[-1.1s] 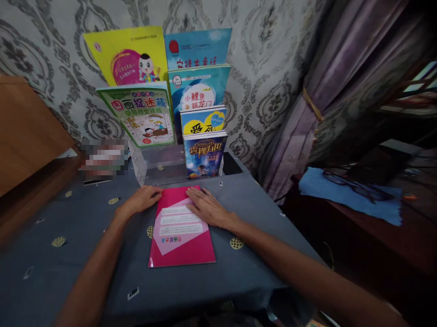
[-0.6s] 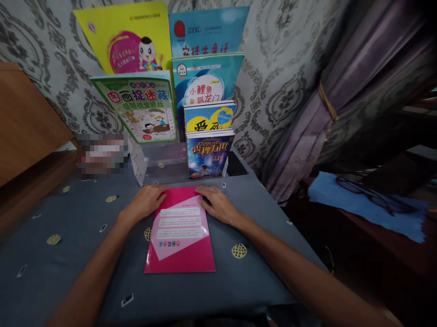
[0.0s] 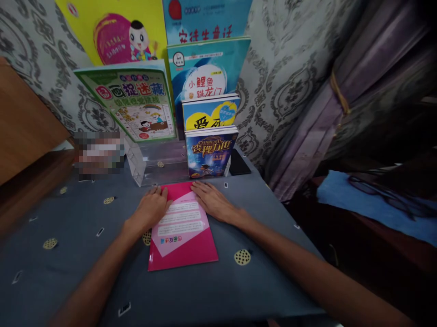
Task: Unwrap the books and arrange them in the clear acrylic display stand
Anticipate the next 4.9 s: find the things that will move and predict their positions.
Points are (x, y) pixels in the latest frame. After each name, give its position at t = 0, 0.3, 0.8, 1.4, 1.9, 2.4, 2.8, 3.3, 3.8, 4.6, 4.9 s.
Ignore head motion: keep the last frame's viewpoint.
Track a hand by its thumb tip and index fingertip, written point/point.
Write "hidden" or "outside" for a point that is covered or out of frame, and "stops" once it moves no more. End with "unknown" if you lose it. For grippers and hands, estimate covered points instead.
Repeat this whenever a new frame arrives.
left hand: (169, 200)/(166, 191) (169, 199)/(166, 192) (168, 195)/(167, 192) (187, 193)/(191, 185) (192, 196)/(199, 189) (196, 211)/(205, 204) (198, 230)/(210, 221) (199, 259)/(214, 247) (202, 258)/(214, 248) (191, 266)/(206, 255) (172, 270)/(193, 258)
right hand: (196, 197)/(188, 189) (195, 196)/(188, 188) (194, 193)/(189, 188) (200, 187)/(191, 179) (200, 187)/(191, 179) (199, 189)/(191, 179) (199, 190)/(191, 180) (199, 190)/(190, 180) (197, 209)/(188, 200) (204, 247)/(196, 222) (204, 248)/(196, 221)

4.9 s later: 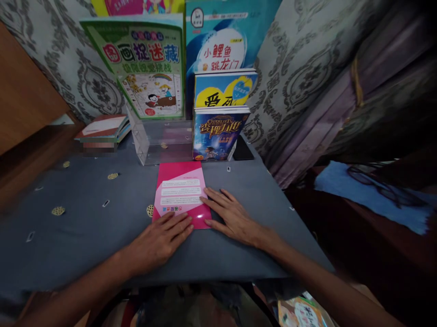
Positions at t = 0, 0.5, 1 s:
left hand: (175, 237)/(195, 229) (146, 240)/(163, 229) (146, 242)/(164, 229)
right hand: (205, 221)/(199, 199) (206, 221)/(199, 201) (172, 264)/(163, 234)

